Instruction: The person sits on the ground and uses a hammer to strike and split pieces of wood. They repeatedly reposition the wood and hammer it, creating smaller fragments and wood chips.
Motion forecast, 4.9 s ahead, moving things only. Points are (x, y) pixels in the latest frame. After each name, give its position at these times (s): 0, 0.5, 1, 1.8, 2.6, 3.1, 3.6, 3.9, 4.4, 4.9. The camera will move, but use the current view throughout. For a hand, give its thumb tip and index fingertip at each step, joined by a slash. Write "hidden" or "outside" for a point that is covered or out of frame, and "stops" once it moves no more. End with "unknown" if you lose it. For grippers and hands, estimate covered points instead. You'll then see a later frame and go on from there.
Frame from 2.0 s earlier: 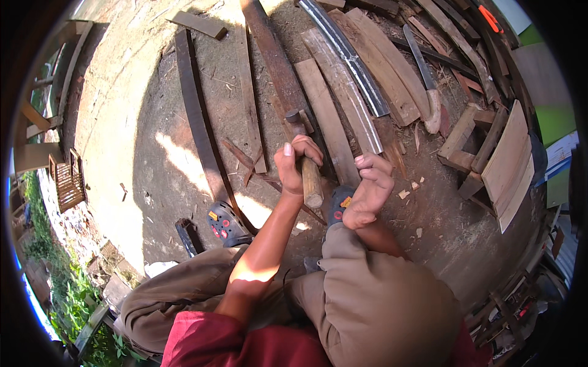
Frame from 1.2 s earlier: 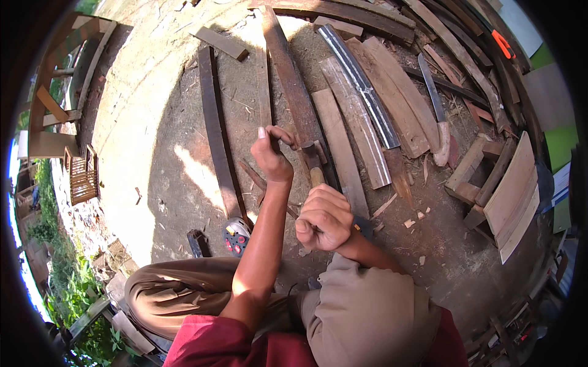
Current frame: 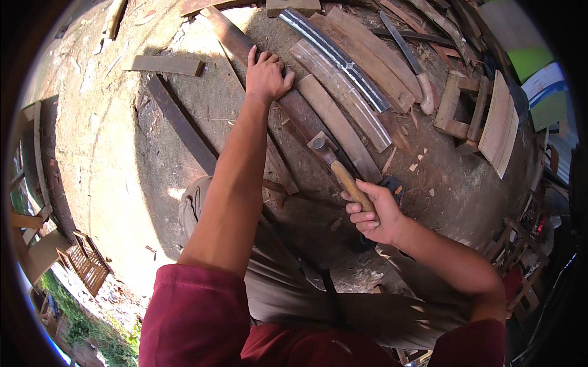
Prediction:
claw hammer with wooden handle: (342, 174) (334, 175) (334, 176) (339, 171) (333, 181) (331, 179) (346, 151) (392, 135) (361, 152) (357, 148)
long dark wooden plank: (303, 117) (301, 125) (298, 125) (299, 124) (296, 115) (294, 107) (335, 170) stops
left hand: (292, 70)/(280, 65) (286, 74)/(277, 68) (284, 72)/(277, 69) (279, 70)/(273, 66) (280, 64)/(275, 60) (285, 54)/(277, 45) (301, 85)/(288, 77) (320, 94)/(302, 77) (316, 129)/(308, 104) (304, 126)/(312, 106)
right hand: (358, 179)/(346, 195) (346, 186)/(333, 183) (336, 190)/(331, 190) (338, 184)/(340, 192) (333, 192)/(331, 196) (321, 184)/(325, 197) (331, 159)/(333, 165) (388, 127)/(380, 137) (353, 163)/(363, 164) (350, 165)/(364, 158)

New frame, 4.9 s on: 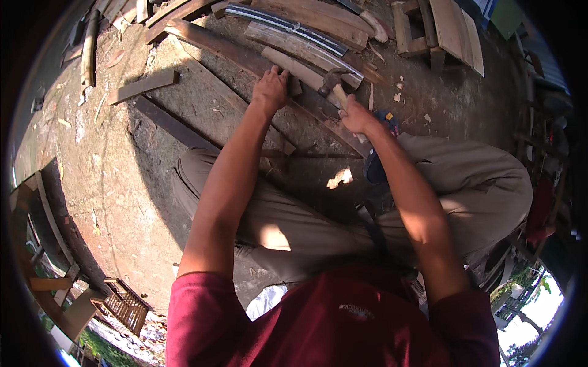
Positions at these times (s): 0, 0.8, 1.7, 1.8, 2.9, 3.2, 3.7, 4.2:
claw hammer with wooden handle: (339, 95) (354, 99) (331, 85) (335, 85) (446, 198) (415, 214) (421, 213) (411, 196)
long dark wooden plank: (317, 108) (317, 108) (317, 108) (317, 108) (358, 140) (348, 141) (345, 131) (372, 150)
small wooden block: (293, 86) (304, 66) (338, 69) stops
left hand: (283, 91)/(285, 73) (295, 74)/(278, 59) (255, 69)/(249, 57) (259, 67)/(254, 56) (361, 152)/(374, 133) (361, 168)/(375, 148) (311, 112)/(327, 89) (352, 141)/(366, 118)
right hand: (338, 111)/(349, 102) (358, 107)/(355, 113) (314, 100)/(314, 96) (319, 98)/(318, 96) (440, 208)/(436, 204) (412, 221)/(407, 220) (414, 226)/(409, 222) (403, 210)/(408, 205)

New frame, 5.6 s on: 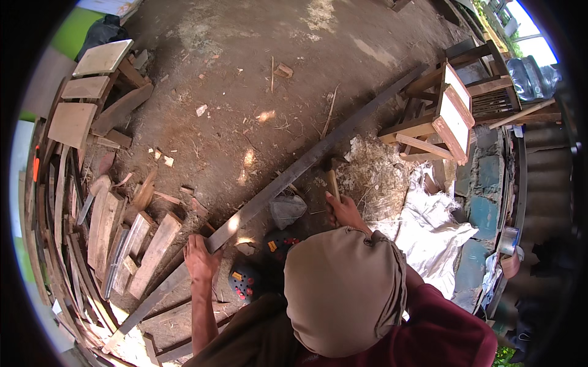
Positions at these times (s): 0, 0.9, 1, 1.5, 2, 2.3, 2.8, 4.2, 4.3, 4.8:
claw hammer with wooden handle: (333, 183) (320, 192) (318, 188) (342, 185) (340, 187) (333, 186) (370, 151) (357, 155) (342, 166) (338, 168)
long dark wooden plank: (246, 214) (203, 228) (212, 212) (217, 216) (220, 248) (232, 227) (240, 224) stops
left hand: (221, 251)/(202, 239) (158, 267)/(143, 256) (197, 239)/(178, 222) (209, 240)/(195, 225) (169, 304)/(150, 290) (238, 227)/(219, 197) (255, 230)/(245, 200) stops
right hand: (327, 193)/(329, 208) (317, 203)/(323, 205) (316, 202)/(322, 204) (342, 205)/(344, 213) (351, 206)/(351, 215) (342, 198)/(342, 207) (379, 144)/(373, 167) (352, 135)/(368, 138) (347, 142)/(365, 142) (327, 184)/(338, 177)

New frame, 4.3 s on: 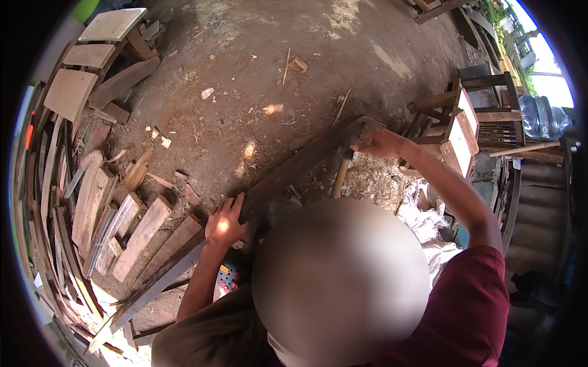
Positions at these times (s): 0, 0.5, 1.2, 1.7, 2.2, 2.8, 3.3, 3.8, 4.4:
claw hammer with wooden handle: (343, 172) (336, 172) (359, 155) (385, 134) (382, 125) (387, 127) (380, 139) (387, 141) (341, 177)
right hand: (352, 149)/(368, 152) (323, 186)/(335, 181) (348, 147)/(350, 148) (400, 117)/(395, 128) (399, 107)/(393, 114) (398, 114)/(390, 119) (393, 128)/(389, 133) (392, 128)/(390, 136) (359, 155)/(360, 168)

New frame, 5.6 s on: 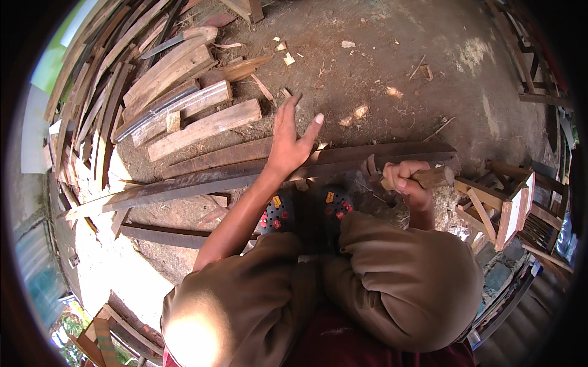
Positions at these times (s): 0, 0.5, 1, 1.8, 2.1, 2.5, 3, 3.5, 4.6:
claw hammer with wooden handle: (404, 179) (424, 202) (435, 204) (364, 143) (356, 154) (352, 160) (302, 143) (283, 136) (265, 172)
long dark wooden plank: (253, 173) (239, 178) (215, 172) (161, 200) (169, 199) (166, 176) (168, 178) (155, 184) (160, 185)
left hand: (328, 128)/(311, 106) (309, 180)/(314, 148) (170, 198)/(174, 167) (223, 199)/(210, 161) (270, 188)/(269, 161) (252, 160)/(244, 137) (251, 158)/(241, 137) (253, 157)/(244, 135) (246, 162)/(238, 142)
right hand: (399, 181)/(410, 186) (428, 193)/(431, 201) (442, 193)/(442, 204) (359, 149)/(360, 139) (363, 149)/(355, 148) (355, 169)/(350, 152) (312, 170)/(312, 140) (302, 162)/(299, 131) (294, 188)/(283, 153)

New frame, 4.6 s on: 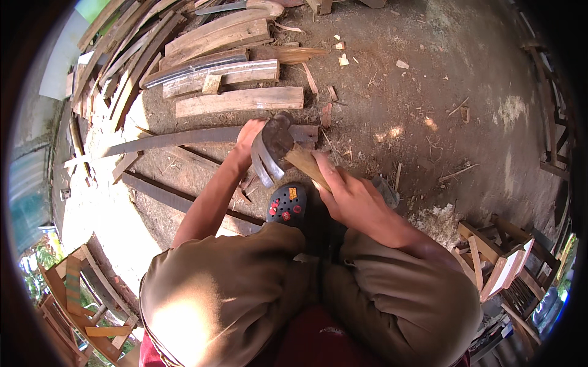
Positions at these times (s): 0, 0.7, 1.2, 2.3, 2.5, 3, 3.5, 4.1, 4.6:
claw hammer with wooden handle: (303, 161) (316, 154) (327, 153) (337, 153) (339, 148) (352, 147) (373, 149) (360, 149) (368, 139)
left hand: (280, 145)/(278, 124) (284, 141)/(284, 119) (287, 147)/(284, 123) (286, 149)/(283, 125) (286, 146)/(286, 123) (293, 144)/(289, 119) stops
right hand: (326, 185)/(327, 149) (330, 182)/(332, 148) (340, 173)/(345, 147) (340, 179)/(351, 166) (340, 173)/(351, 161) (351, 168)/(359, 166) (365, 171)/(369, 172) (358, 162)/(365, 164) (360, 157)/(366, 163)

